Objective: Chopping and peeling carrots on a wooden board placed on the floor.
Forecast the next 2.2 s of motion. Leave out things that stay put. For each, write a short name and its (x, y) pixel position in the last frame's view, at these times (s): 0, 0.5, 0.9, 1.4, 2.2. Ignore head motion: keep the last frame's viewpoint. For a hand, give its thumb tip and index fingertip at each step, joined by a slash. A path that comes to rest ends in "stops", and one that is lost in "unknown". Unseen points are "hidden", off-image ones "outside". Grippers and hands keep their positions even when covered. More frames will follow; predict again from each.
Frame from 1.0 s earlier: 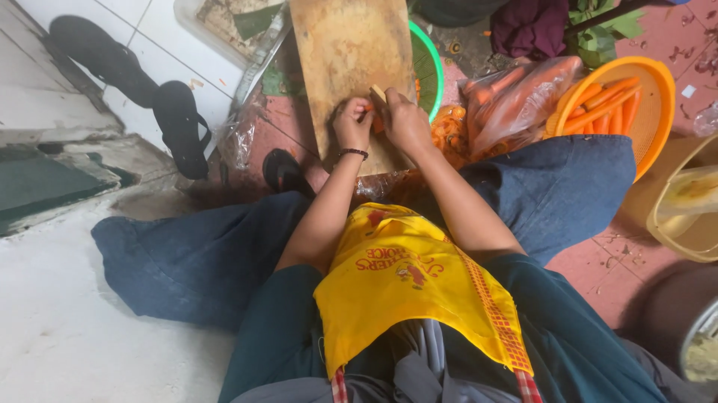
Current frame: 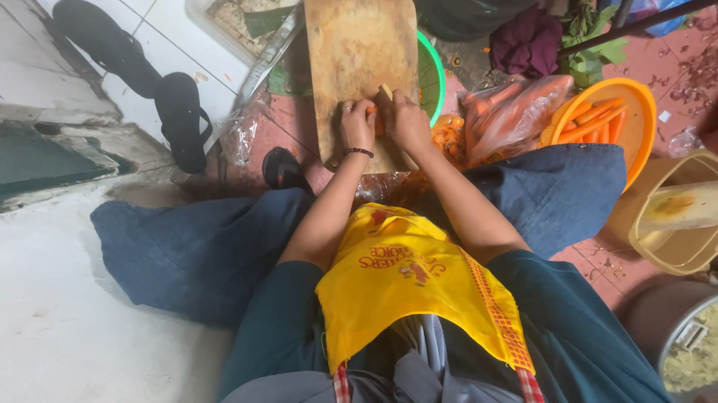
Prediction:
kitchen knife: (386, 97) (378, 100) (381, 98) (376, 105) (408, 117)
right hand: (391, 107)/(398, 98) (377, 108)/(385, 103) (385, 106)/(393, 98) (381, 115)/(386, 104) (415, 124)/(418, 116)

